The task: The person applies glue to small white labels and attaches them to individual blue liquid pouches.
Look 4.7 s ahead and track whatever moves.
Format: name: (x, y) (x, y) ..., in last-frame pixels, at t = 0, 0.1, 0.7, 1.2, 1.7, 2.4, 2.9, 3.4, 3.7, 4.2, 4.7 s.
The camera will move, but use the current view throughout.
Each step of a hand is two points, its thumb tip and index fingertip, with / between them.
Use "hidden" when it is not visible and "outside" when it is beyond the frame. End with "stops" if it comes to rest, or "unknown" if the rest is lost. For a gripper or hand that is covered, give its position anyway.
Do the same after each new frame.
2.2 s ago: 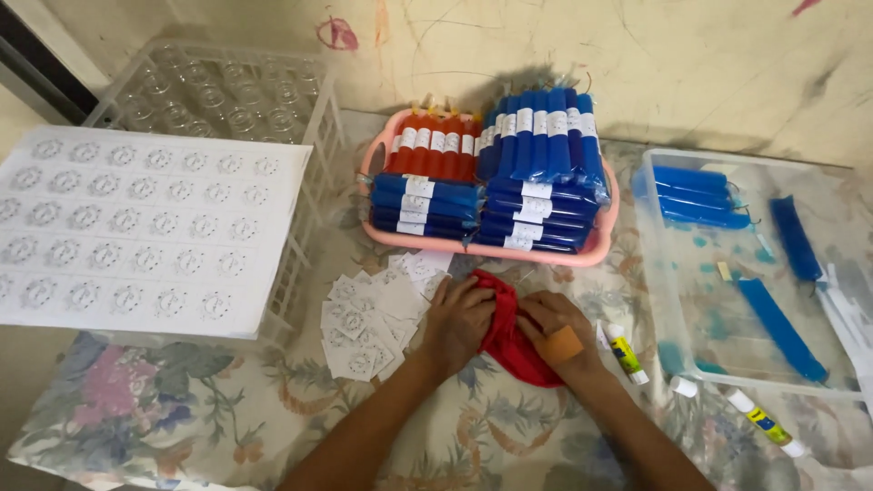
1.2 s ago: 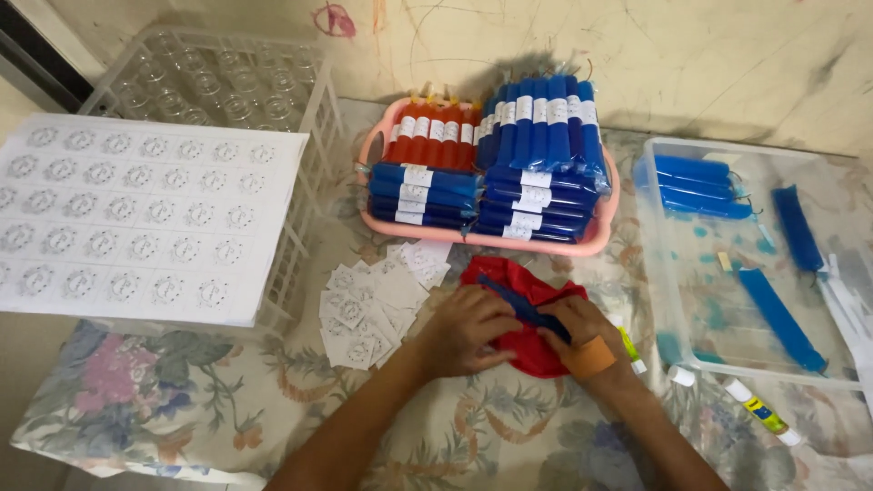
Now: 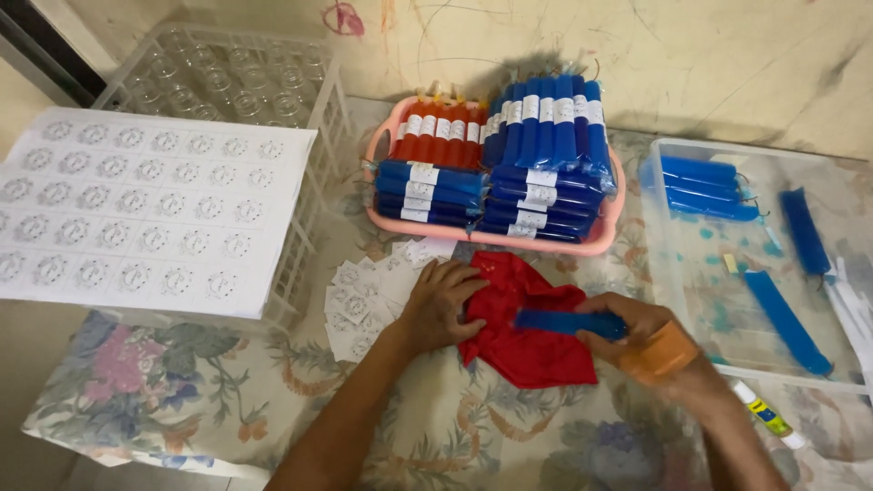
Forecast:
red cloth: (527, 325) (526, 322) (528, 327) (555, 341) stops
blue liquid pouch: (569, 323) (572, 339) (496, 318) (519, 335) stops
small white label: hidden hidden hidden hidden hidden hidden hidden (533, 281) (566, 278) (592, 258) (587, 263)
left hand: (486, 324)/(486, 285) (485, 325)/(485, 285) (482, 324)/(479, 258) (468, 284)/(462, 244) (395, 316)/(380, 278) (414, 295)/(398, 268) (394, 275)/(390, 272) (506, 281)/(509, 281) (540, 280)/(549, 277) (573, 257)/(577, 248) (591, 284)/(583, 259)
right hand: (581, 334)/(572, 312) (580, 340)/(571, 321) (496, 281)/(505, 260) (525, 315)/(525, 305) (554, 302)/(577, 300) (555, 324)/(556, 318) (553, 324)/(554, 319) (555, 306)/(566, 271) (571, 293)/(585, 263) (588, 271)/(597, 253) (597, 278)/(604, 268)

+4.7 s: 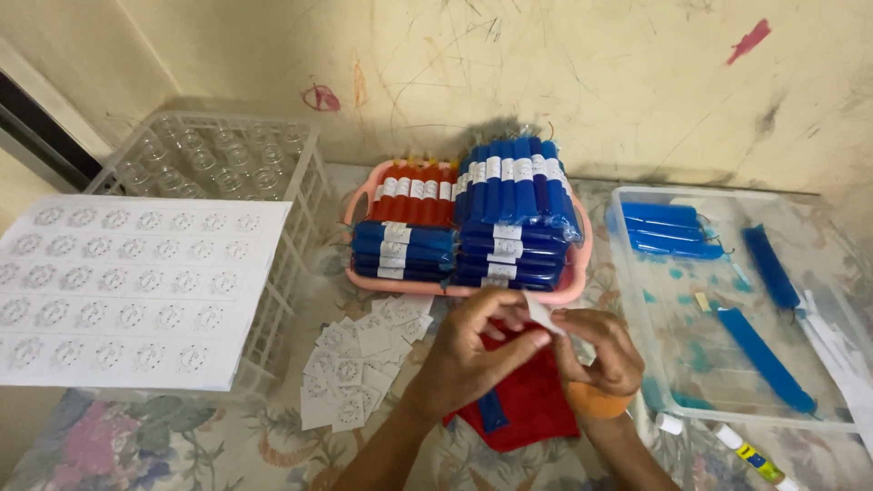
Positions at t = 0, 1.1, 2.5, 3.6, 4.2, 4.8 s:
small white label: (542, 315) (508, 300) (494, 292) (534, 324) stops
yellow and white glue stick: (608, 391) (608, 391) (621, 320) (601, 340) (598, 339) (601, 332)
left hand: (540, 337)/(533, 313) (496, 298)/(511, 287) (479, 296)/(502, 280) (533, 324)/(558, 300) (533, 330)/(557, 291) (533, 326)/(555, 288)
right hand: (558, 327)/(562, 318) (635, 303)/(627, 290) (639, 335)/(629, 315) (592, 347)/(614, 325) (583, 346)/(605, 323) (584, 341)/(605, 319)

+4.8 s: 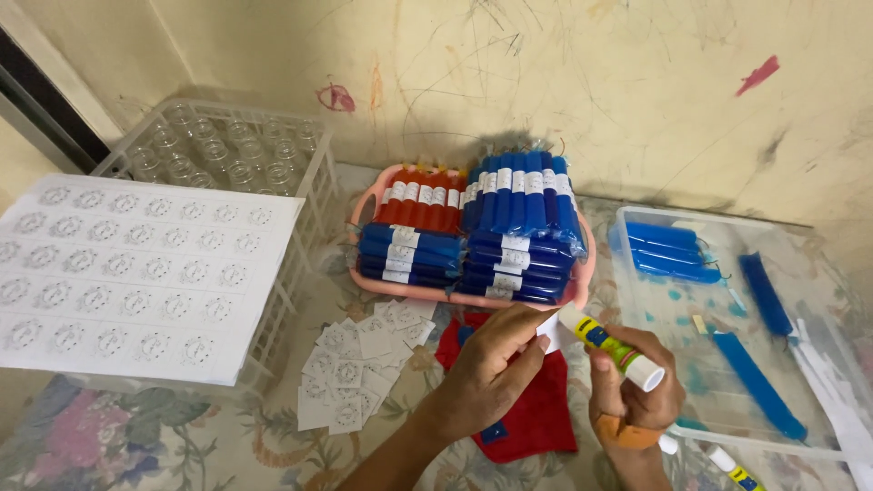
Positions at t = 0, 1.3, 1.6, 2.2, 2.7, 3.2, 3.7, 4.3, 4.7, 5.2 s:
small white label: (552, 333) (548, 316) (543, 308) (544, 305) (558, 317) (555, 316) (554, 312) (557, 326) (554, 326) (552, 318)
yellow and white glue stick: (611, 348) (606, 341) (600, 348) (572, 357) (581, 346) (579, 353) (584, 352) (610, 339) (600, 342) (610, 337)
left hand: (550, 338)/(572, 302) (537, 324)/(559, 307) (529, 318)/(547, 298) (527, 317)/(547, 305) (518, 309)/(565, 313) (511, 303)/(569, 306) (538, 324)/(561, 313) (548, 330)/(576, 315) (549, 330)/(571, 302) (542, 325)/(566, 305)
right hand: (593, 356)/(615, 335) (595, 344)/(615, 325) (588, 347)/(611, 334) (562, 356)/(576, 336) (570, 352)/(587, 330) (568, 352)/(580, 333) (577, 351)/(593, 331) (596, 341)/(615, 328) (592, 343)/(605, 323) (601, 336)/(615, 321)

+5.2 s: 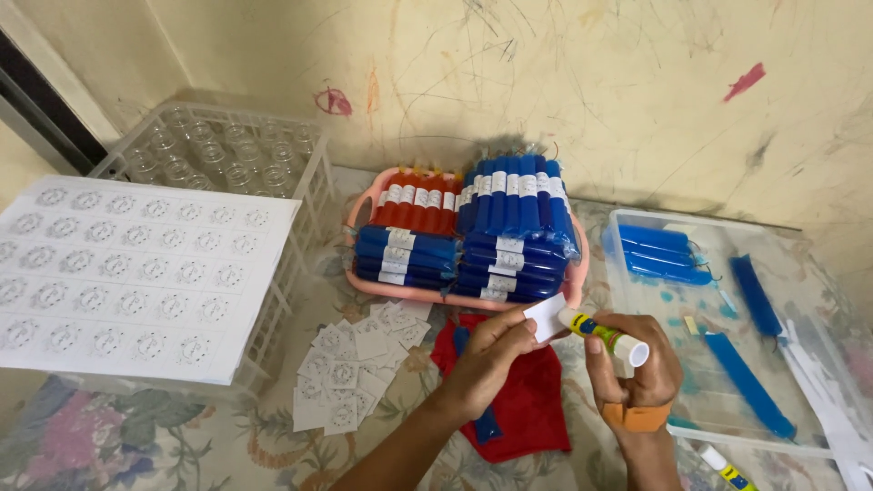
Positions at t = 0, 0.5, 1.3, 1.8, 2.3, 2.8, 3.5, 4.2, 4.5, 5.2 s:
small white label: (547, 318) (541, 310) (548, 307) (547, 308) (547, 310) (535, 302) (546, 311) (547, 315) (549, 314) (546, 322)
yellow and white glue stick: (603, 336) (596, 338) (570, 345) (571, 347) (571, 344) (564, 346) (576, 344) (578, 341) (572, 342) (586, 335)
left hand: (537, 325)/(560, 305) (528, 317)/(549, 305) (511, 306)/(554, 313) (496, 301)/(563, 308) (500, 302)/(561, 302) (516, 308)/(536, 309) (528, 316)/(550, 304) (535, 322)/(564, 313) (545, 332)/(569, 315) (541, 330)/(567, 309)
right hand: (594, 335)/(609, 320) (584, 338)/(598, 322) (560, 346)/(569, 325) (560, 347)/(570, 328) (561, 345)/(574, 326) (554, 346)/(564, 328) (569, 343)/(581, 324) (569, 342)/(580, 323) (565, 345)/(576, 324) (573, 340)/(589, 322)

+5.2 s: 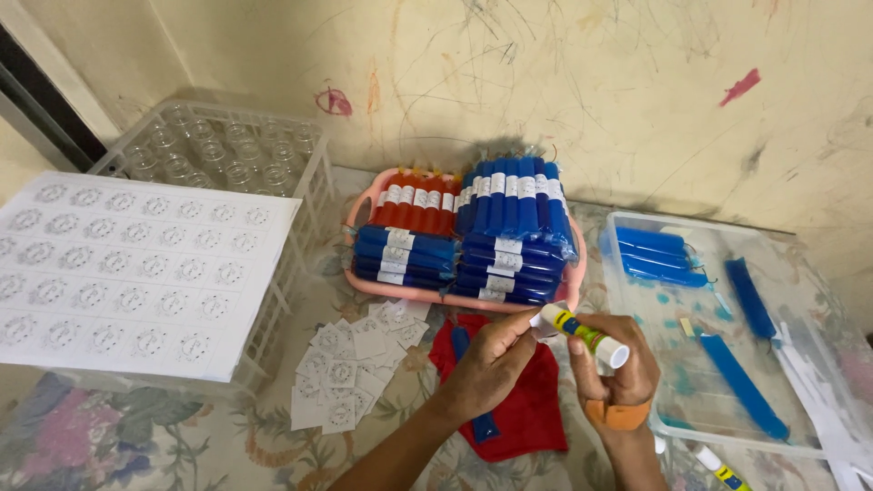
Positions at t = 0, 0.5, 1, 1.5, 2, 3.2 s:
yellow and white glue stick: (585, 336) (604, 329) (632, 332) (600, 332) (595, 332) (566, 340)
left hand: (541, 330)/(567, 309) (540, 332)/(560, 297) (538, 330)/(561, 302) (540, 332)/(560, 310) (533, 319)/(552, 305) (499, 298)/(559, 310)
right hand: (573, 340)/(589, 322) (595, 329)/(608, 314) (625, 330)/(636, 315) (591, 331)/(608, 318) (582, 331)/(595, 317) (556, 343)/(568, 326)

